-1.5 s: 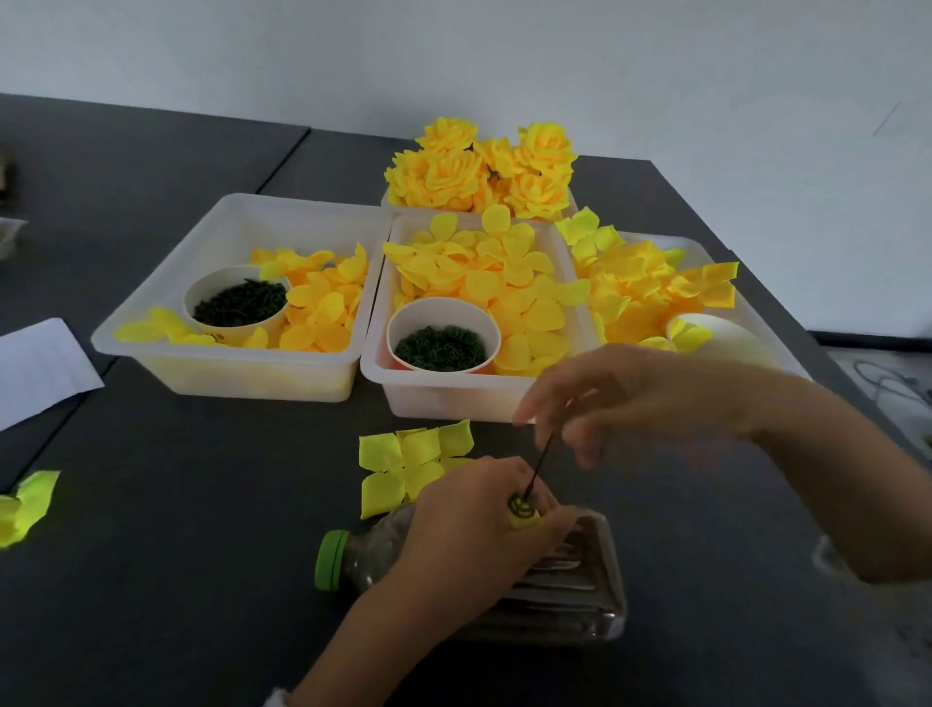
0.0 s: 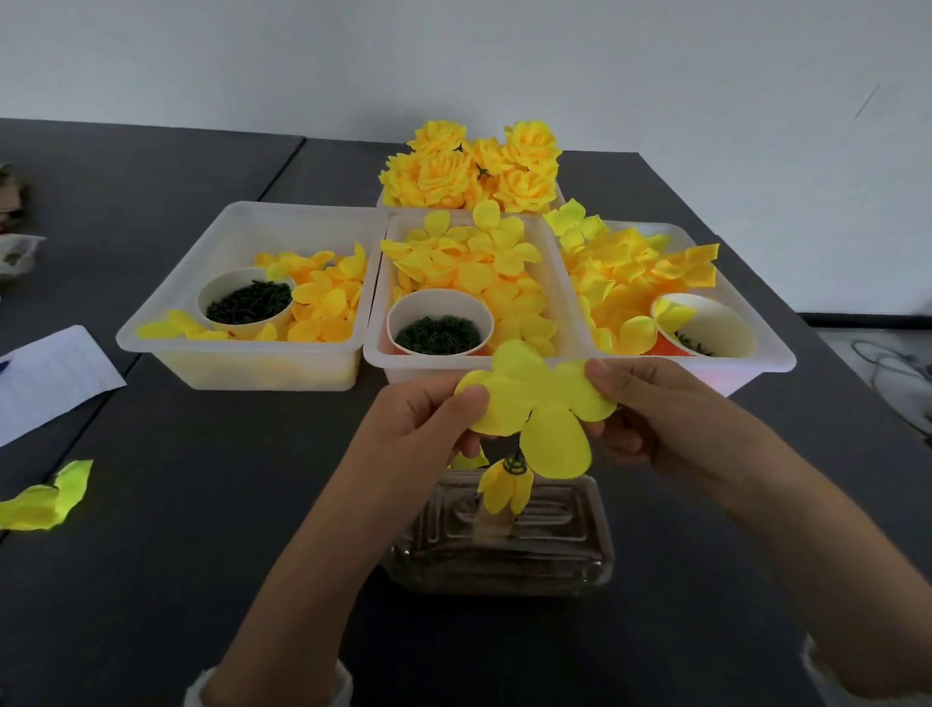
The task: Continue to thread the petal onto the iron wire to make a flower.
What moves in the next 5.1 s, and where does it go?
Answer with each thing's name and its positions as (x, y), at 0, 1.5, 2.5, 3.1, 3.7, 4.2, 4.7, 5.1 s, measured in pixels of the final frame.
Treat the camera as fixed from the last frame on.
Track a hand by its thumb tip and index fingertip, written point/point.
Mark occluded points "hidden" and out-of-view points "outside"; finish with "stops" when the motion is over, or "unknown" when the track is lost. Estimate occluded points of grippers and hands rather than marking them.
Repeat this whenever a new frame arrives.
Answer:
yellow rounded fabric petal: (533, 404) (516, 472) stops
yellow rounded fabric petal: hidden hidden hidden (525, 313) (532, 225) (527, 392) (530, 397) (539, 406)
left hand: (475, 385)/(498, 410) (464, 452)/(477, 497) (457, 446)/(476, 431) (443, 420)/(450, 401) (422, 361)/(433, 338) (467, 328)/(450, 384) (482, 337)/(488, 372) (494, 342)/(499, 371)
right hand: (585, 362)/(577, 412) (542, 410)/(560, 453) (537, 328)/(532, 312) (541, 310)/(532, 301) (560, 222)/(556, 193) (562, 371)/(540, 320) (579, 394)/(574, 365) (590, 403)/(599, 375)

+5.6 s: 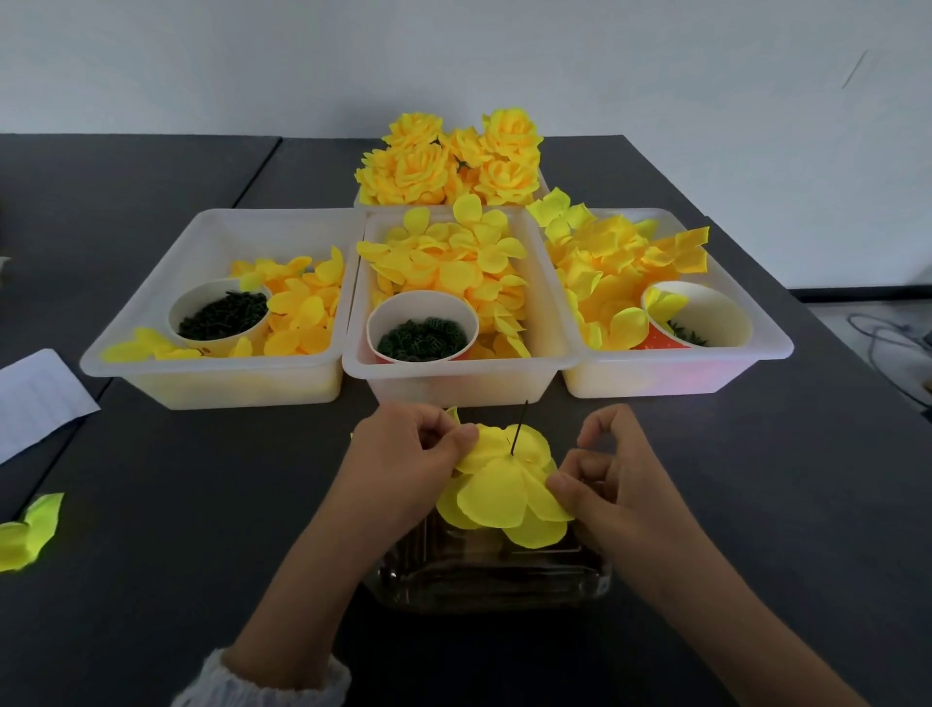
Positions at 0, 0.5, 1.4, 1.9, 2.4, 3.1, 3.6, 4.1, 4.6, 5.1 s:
yellow pointed fabric petal: hidden hidden hidden (627, 292) (665, 252) (516, 390) (510, 370) (525, 396) (533, 372) (525, 384)
left hand: (475, 421)/(469, 452) (438, 409)/(439, 464) (425, 458)/(427, 518) (379, 382)/(407, 408) (381, 377)/(416, 406) (443, 363)/(477, 423) (448, 356)/(425, 425) (469, 382)/(466, 436) (466, 353)/(467, 441) (461, 396)/(469, 452)
right hand: (540, 475)/(564, 447) (561, 448)/(580, 433) (609, 398)/(626, 384) (623, 307)/(629, 301) (687, 215)/(699, 233) (554, 332)/(554, 359) (564, 314)/(592, 369) (566, 352)/(608, 393) (570, 354)/(567, 387) (577, 332)/(602, 417)

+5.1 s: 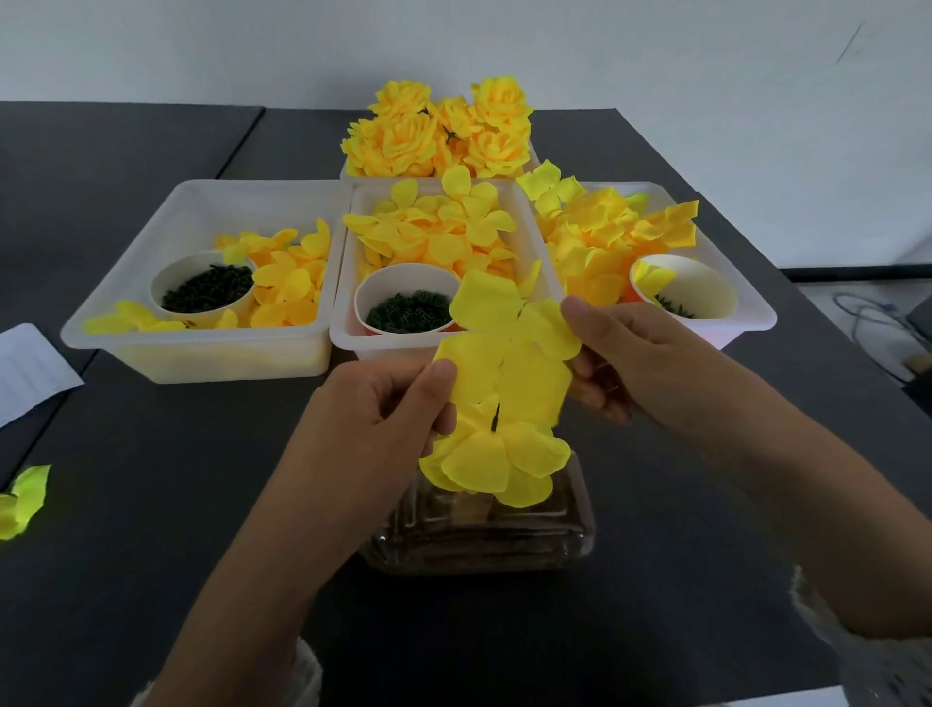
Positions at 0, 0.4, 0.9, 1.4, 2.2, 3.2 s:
yellow pointed fabric petal: (510, 344) (498, 361) (510, 344) (505, 368) (499, 384) (491, 434)
left hand: (447, 357)/(456, 414) (439, 379)/(443, 442) (445, 350)/(444, 440) (449, 375)/(448, 441) (441, 387)/(446, 442) (424, 428)/(433, 483)
right hand: (563, 294)/(587, 378) (544, 322)/(572, 387) (573, 307)/(609, 373) (545, 348)/(556, 406) (543, 352)/(551, 409) (559, 341)/(563, 381)

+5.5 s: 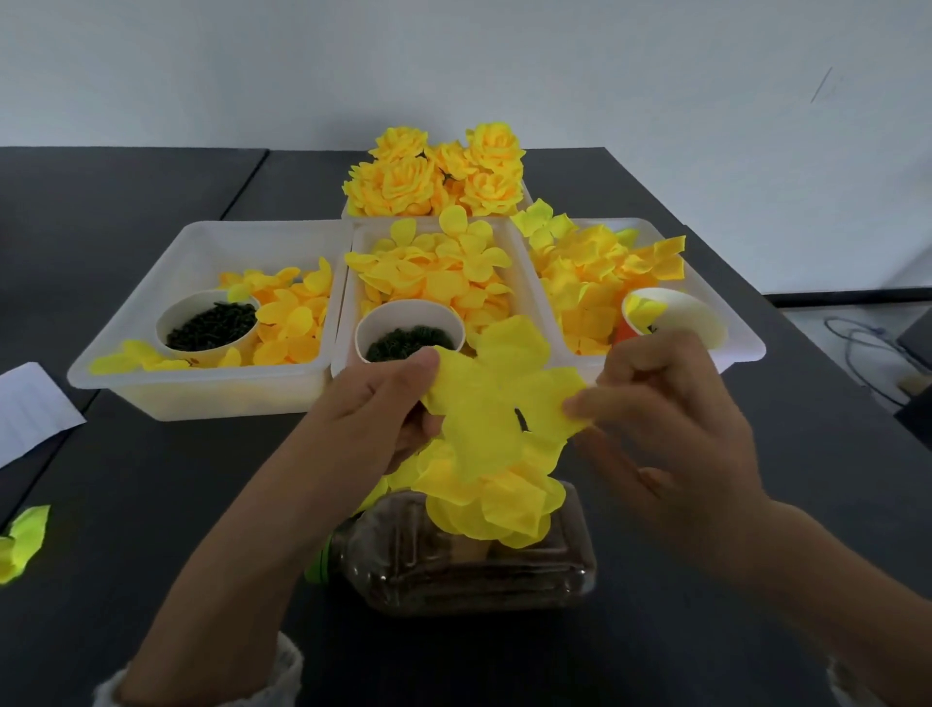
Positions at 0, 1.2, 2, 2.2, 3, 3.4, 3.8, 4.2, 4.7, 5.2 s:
yellow pointed fabric petal: (502, 394) (493, 410) (497, 412) (499, 413) (509, 420) (508, 417) (511, 425) (517, 429) (499, 458) (502, 469)
left hand: (436, 347)/(427, 439) (451, 371)/(462, 431) (461, 373)/(452, 437) (460, 381)/(458, 440) (486, 374)/(462, 443) (481, 380)/(458, 446) (486, 392)/(499, 414) (488, 400)/(477, 440) (470, 422)/(437, 476) (478, 443)/(446, 487)
right hand: (555, 416)/(559, 397) (561, 429)/(575, 500) (564, 413)/(574, 490) (562, 415)/(572, 490) (561, 439)/(587, 510) (560, 434)/(584, 503) (563, 431)/(564, 495) (565, 423)/(586, 490) (538, 481)/(566, 545) (540, 484)/(572, 543)

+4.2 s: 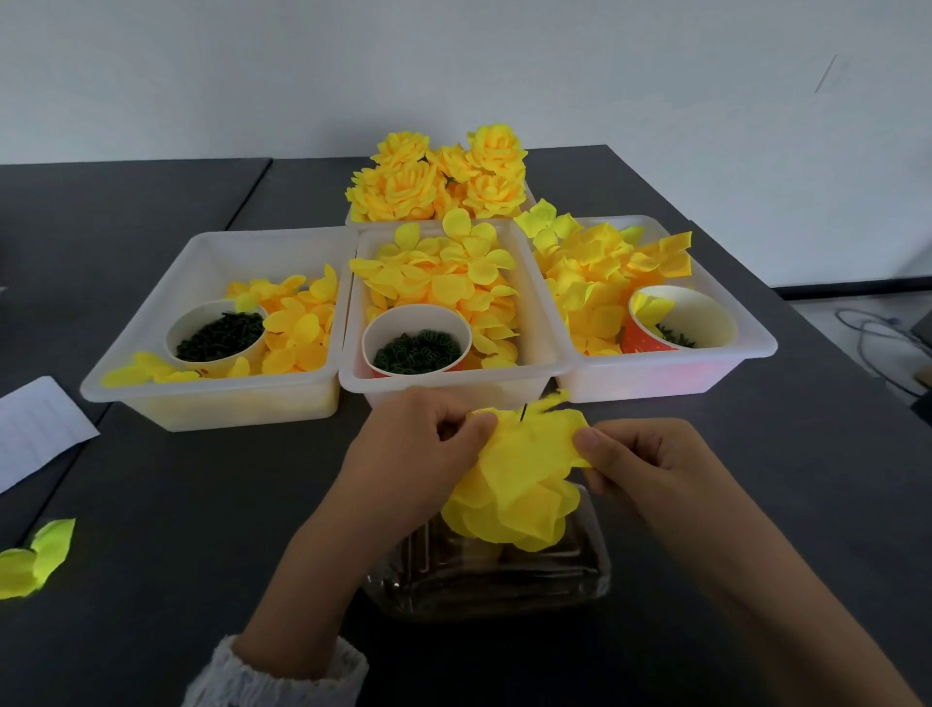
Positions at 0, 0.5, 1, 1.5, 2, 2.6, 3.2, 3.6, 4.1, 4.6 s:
yellow pointed fabric petal: (527, 436) (510, 465) (513, 476) (515, 490) stops
yellow pointed fabric petal: hidden hidden hidden (389, 469) (364, 445) (587, 358) (505, 408) (508, 407) (525, 424) (525, 407)
left hand: (496, 404)/(486, 445) (479, 427)/(447, 482) (487, 448)/(456, 493) (358, 402)/(345, 428) (344, 436)/(331, 438) (535, 358)/(508, 351) (436, 355)/(447, 456) (447, 378)/(459, 452) (488, 438)/(498, 484) (477, 414)/(488, 473)
right hand: (574, 427)/(598, 494) (549, 485)/(579, 549) (550, 487)/(585, 548) (600, 451)/(599, 519) (652, 466)/(654, 517) (597, 326)/(565, 438) (547, 370)/(571, 422) (570, 372)/(582, 447) (566, 367)/(578, 418) (566, 343)/(584, 395)

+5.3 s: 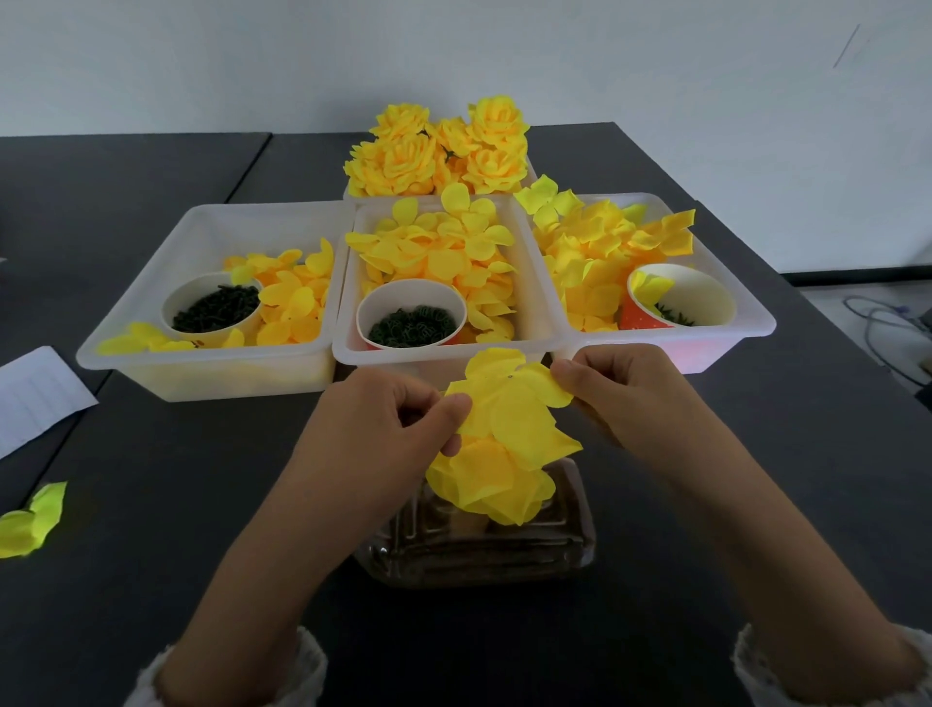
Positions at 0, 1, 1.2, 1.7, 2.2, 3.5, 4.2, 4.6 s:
yellow pointed fabric petal: (508, 394) (501, 421) (498, 432) (497, 442) stops
left hand: (469, 389)/(455, 455) (461, 412)/(450, 478) (458, 422)/(461, 471) (461, 448)/(445, 503) (391, 457)/(449, 533) (472, 514)/(487, 533) (533, 506)/(539, 400) (480, 582)/(514, 432)
right hand: (550, 356)/(570, 405) (543, 378)/(572, 425) (534, 387)/(558, 430) (529, 409)/(546, 444) (599, 382)/(582, 410) (538, 498)/(528, 553) (704, 350)/(688, 381) (782, 249)/(758, 251)

